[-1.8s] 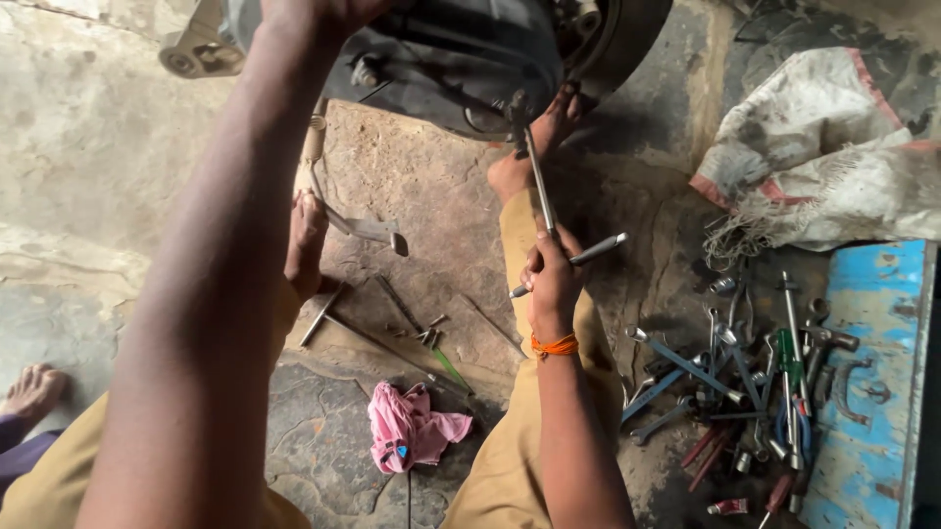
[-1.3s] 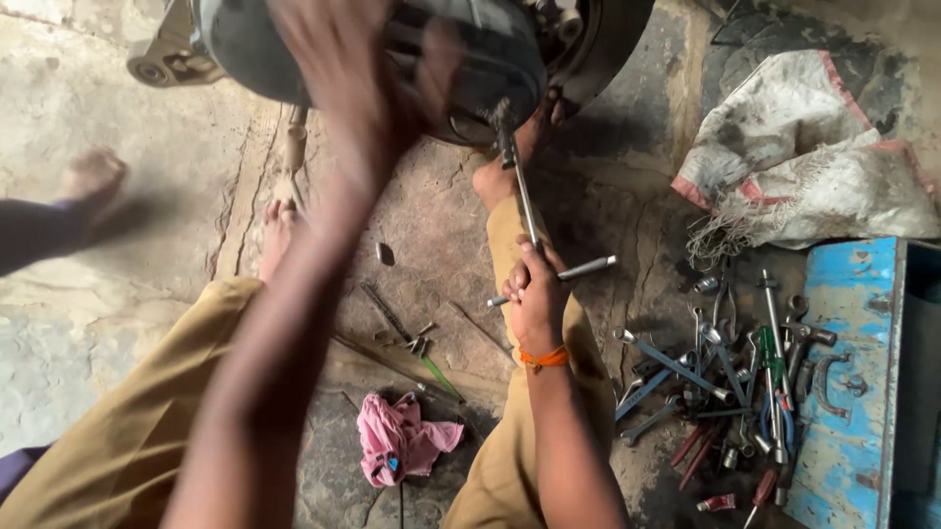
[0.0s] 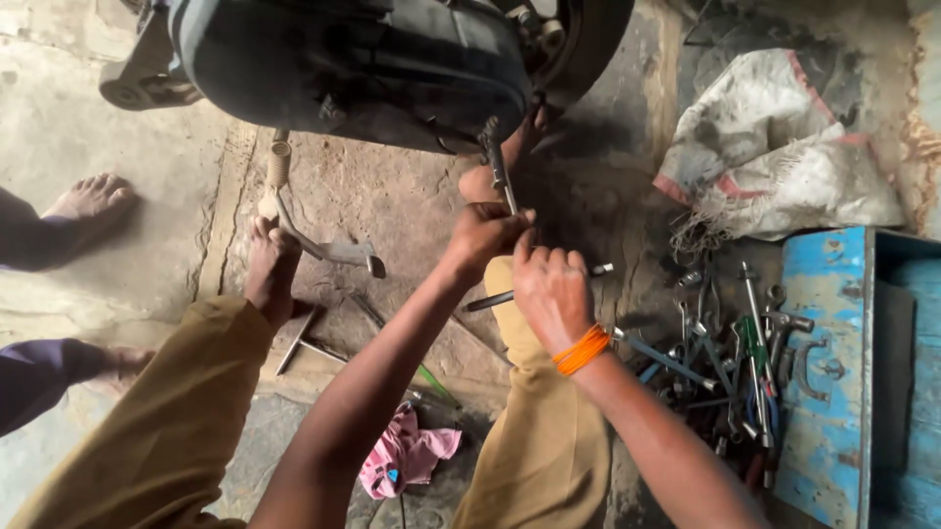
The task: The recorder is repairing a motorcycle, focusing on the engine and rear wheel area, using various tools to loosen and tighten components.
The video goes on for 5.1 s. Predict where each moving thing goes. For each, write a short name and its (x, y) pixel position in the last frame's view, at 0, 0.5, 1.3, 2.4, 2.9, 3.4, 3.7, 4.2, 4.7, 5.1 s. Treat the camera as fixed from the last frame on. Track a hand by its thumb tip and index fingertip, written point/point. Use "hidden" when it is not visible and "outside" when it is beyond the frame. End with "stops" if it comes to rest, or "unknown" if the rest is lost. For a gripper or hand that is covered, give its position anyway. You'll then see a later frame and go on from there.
T-handle socket wrench with dark grip: (518, 228) (520, 242) (521, 243) (521, 247) (523, 249) (526, 252) (520, 254) (470, 291) (456, 394) (451, 426)
left hand: (525, 207)/(526, 220) (516, 203)/(528, 199) (536, 192)/(537, 201) (532, 192)/(532, 197) (534, 193)/(533, 195) (523, 191)/(528, 190) (519, 195)/(523, 195) (478, 290)/(484, 297) (469, 417)/(464, 415) (478, 413)/(467, 409)
right hand: (535, 258)/(534, 228) (551, 301)/(529, 290) (542, 297)/(524, 285) (492, 363)/(483, 362) (554, 304)/(518, 304) (499, 355)/(491, 346) (530, 369)/(518, 370) (515, 159)/(512, 145) (482, 143)/(479, 151) (434, 316)/(430, 313)

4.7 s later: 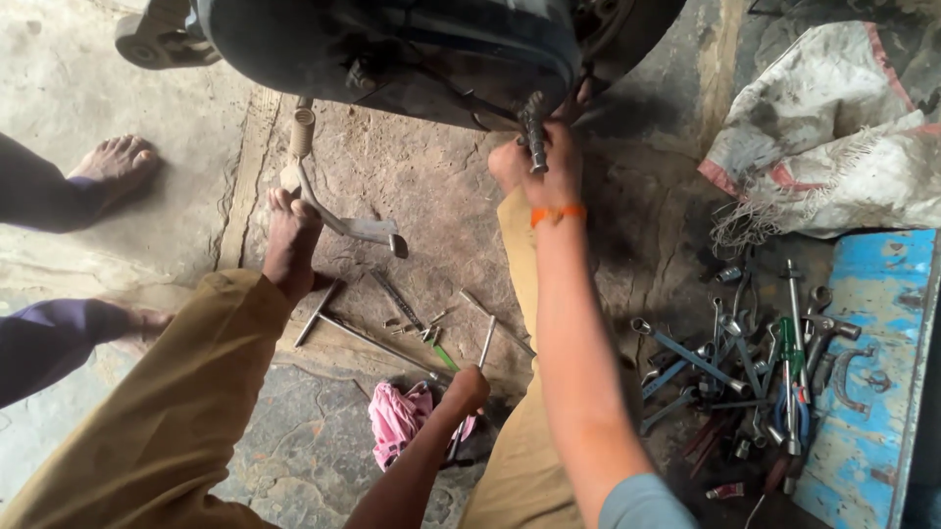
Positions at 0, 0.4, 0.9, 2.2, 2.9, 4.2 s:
T-handle socket wrench with dark grip: (475, 379) (469, 413) (465, 420) (465, 420) (479, 355) (379, 234)
slim steel T-handle wrench: (365, 338) (365, 338) (365, 338) (341, 329) (233, 360) (233, 360)
left hand: (485, 400)/(480, 397) (495, 398)/(484, 393) (489, 402)/(476, 405) (397, 326)/(381, 338) (429, 309)/(420, 312) (430, 123)/(406, 88)
right hand: (529, 121)/(525, 129) (459, 297)/(455, 293) (459, 303)/(450, 298) (481, 343)/(486, 338) (473, 328)/(482, 326) (456, 273)/(440, 245)

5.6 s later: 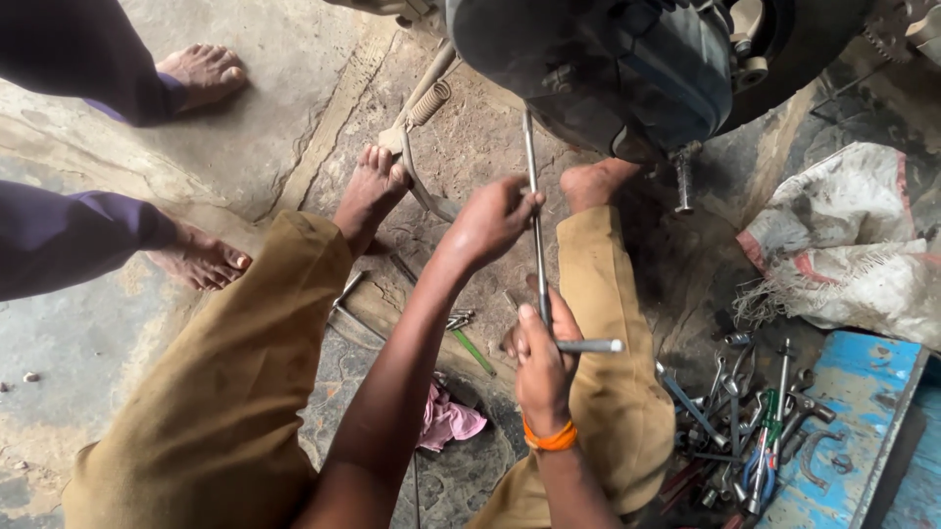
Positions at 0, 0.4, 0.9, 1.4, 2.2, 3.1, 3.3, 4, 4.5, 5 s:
T-handle socket wrench with dark grip: (540, 264) (532, 242) (529, 226) (535, 231) (542, 229) (561, 238) (548, 236) (530, 228) (538, 236) (545, 237)
left hand: (540, 196)/(529, 180) (533, 174)/(529, 152) (645, 322)/(589, 304) (634, 339)/(584, 332) (501, 279)/(528, 339) (470, 150)/(468, 135) (526, 216)/(529, 199) (571, 291)/(564, 318) (677, 275)/(639, 327) (678, 331)/(680, 316)
right hand: (527, 308)/(526, 278) (517, 277)/(522, 247) (542, 272)/(526, 239) (555, 281)/(528, 247) (515, 301)/(550, 259) (566, 293)/(579, 272) (559, 288)/(571, 261) (573, 292)/(564, 298) (549, 289)/(546, 276) (558, 271)/(552, 250)

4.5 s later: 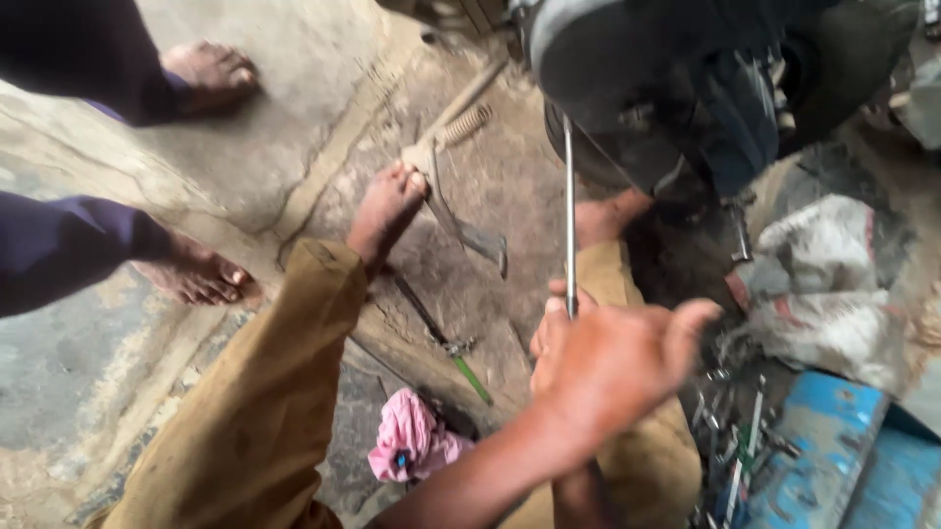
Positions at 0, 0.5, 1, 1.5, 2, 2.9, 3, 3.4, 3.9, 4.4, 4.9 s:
T-handle socket wrench with dark grip: (570, 257) (567, 253) (548, 262) (565, 265) (572, 261) (557, 264) (538, 270) (553, 255) (553, 246) (535, 260) (532, 261)
left hand: (709, 305)/(662, 351) (680, 348)/(683, 334) (503, 267)/(504, 273) (397, 300)/(453, 308) (398, 277)/(456, 326) (705, 356)/(663, 339) (682, 348)/(634, 342) (673, 305)/(635, 345) (446, 283)/(478, 321) (423, 284)/(459, 303) (527, 338)/(538, 318)
right hand: (560, 303)/(556, 290) (577, 289)/(569, 267) (551, 298)/(534, 262) (558, 347)/(622, 302) (565, 291)/(587, 314) (523, 304)/(529, 303) (500, 310)/(507, 297) (513, 312)/(514, 302) (555, 298)/(564, 297) (634, 317)/(621, 329) (653, 305)/(621, 346)

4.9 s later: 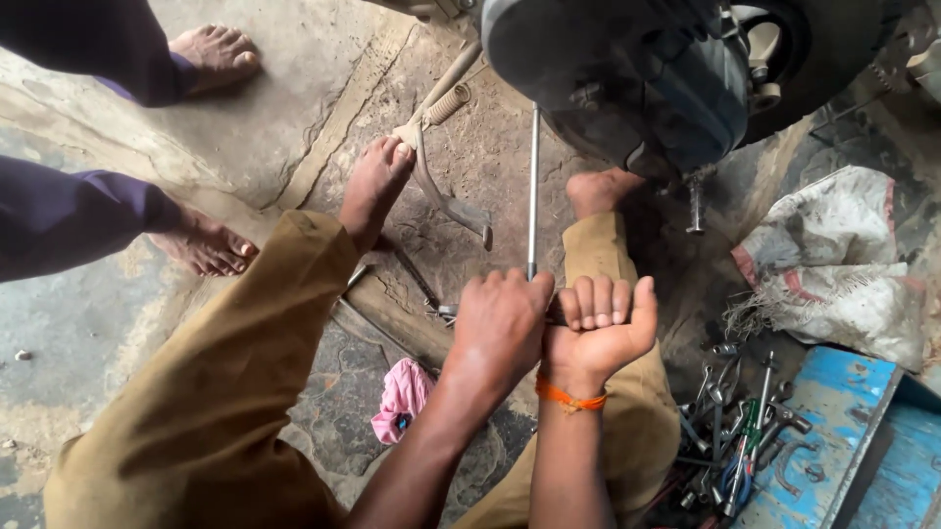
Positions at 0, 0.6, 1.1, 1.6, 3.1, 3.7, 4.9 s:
T-handle socket wrench with dark grip: (532, 235) (542, 239) (536, 242) (550, 253) (572, 224) (568, 240) (570, 246)
left hand: (526, 311)/(538, 292) (589, 300)/(585, 287) (550, 288)/(577, 261) (541, 309)/(564, 245) (638, 270)/(607, 305) (698, 305)/(643, 317) (632, 336)/(628, 341)
right hand: (654, 280)/(621, 320) (471, 269)/(482, 300) (600, 355)/(597, 339) (562, 287)/(538, 281) (594, 281)/(598, 282) (571, 282)/(563, 260) (581, 278)/(562, 277)

